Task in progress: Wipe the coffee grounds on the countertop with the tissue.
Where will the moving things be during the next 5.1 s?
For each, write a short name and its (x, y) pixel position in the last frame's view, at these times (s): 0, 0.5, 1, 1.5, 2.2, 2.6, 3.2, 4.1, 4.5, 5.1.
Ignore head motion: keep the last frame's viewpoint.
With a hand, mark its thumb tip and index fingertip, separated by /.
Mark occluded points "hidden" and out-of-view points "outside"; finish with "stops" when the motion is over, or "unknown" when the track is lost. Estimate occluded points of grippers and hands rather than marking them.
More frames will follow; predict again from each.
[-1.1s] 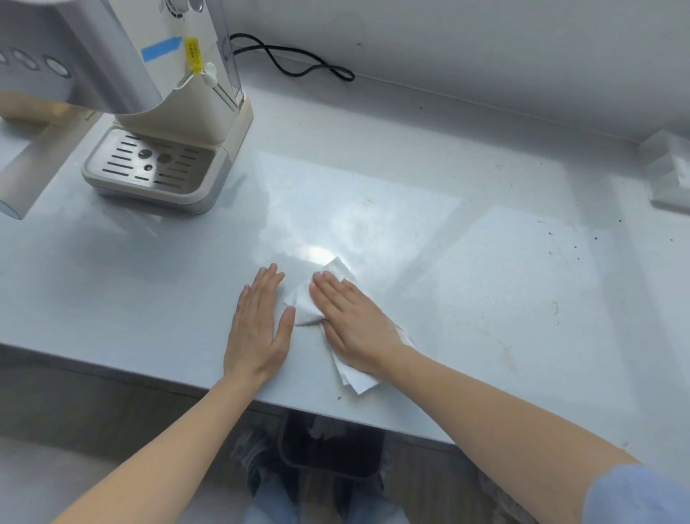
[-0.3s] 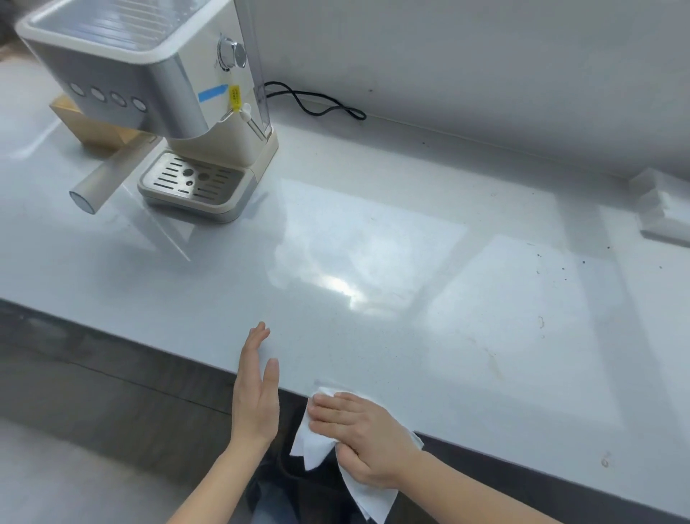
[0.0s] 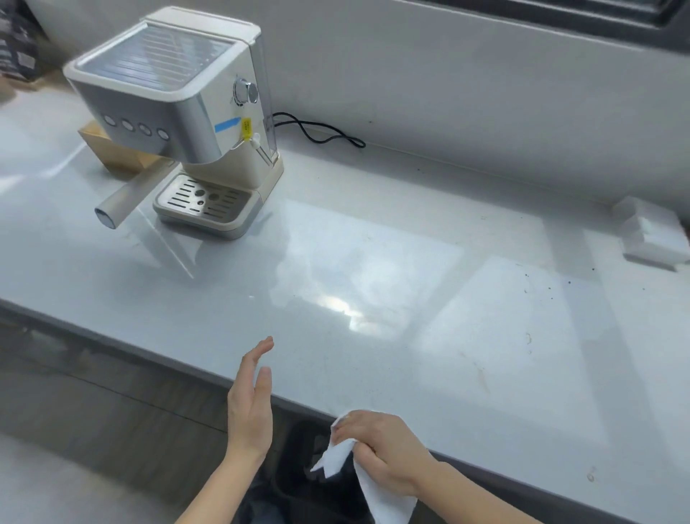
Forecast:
white paper tissue: (364, 470) (381, 385) (372, 367) (363, 340) (361, 365) (551, 393) (494, 397) (405, 285) (328, 272) (385, 238)
left hand: (268, 364)/(279, 341) (356, 360)/(357, 351) (331, 333)/(330, 349) (352, 325)/(359, 324) (359, 330)/(359, 334) (443, 367)/(448, 346) (432, 386)/(435, 349) (310, 284)/(309, 261) (303, 275)/(301, 263) (262, 281)/(263, 261)
right hand: (354, 438)/(335, 452) (366, 354)/(355, 366) (379, 374)/(376, 373) (374, 322)/(359, 316) (366, 359)/(360, 346) (539, 399)/(560, 383) (483, 398)/(489, 386) (376, 278)/(393, 256) (302, 278)/(305, 255) (360, 231)/(373, 215)

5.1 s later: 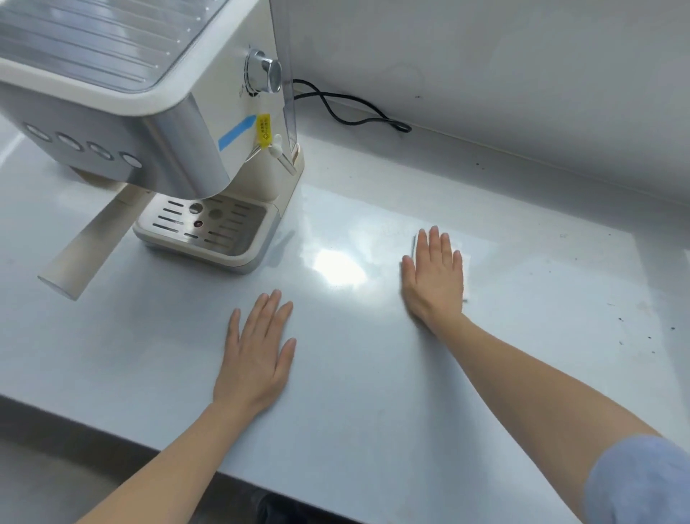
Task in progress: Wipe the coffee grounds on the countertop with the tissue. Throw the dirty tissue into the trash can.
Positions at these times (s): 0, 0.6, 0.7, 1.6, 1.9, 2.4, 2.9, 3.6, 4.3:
white paper tissue: (442, 268) (352, 383) (362, 407) outside outside outside outside outside outside
left hand: (289, 339)/(286, 303) (335, 416)/(346, 369) (345, 444)/(356, 395) outside outside outside outside outside outside
right hand: (410, 258)/(425, 233) (322, 425)/(303, 391) (334, 453)/(313, 418) outside outside outside outside outside outside

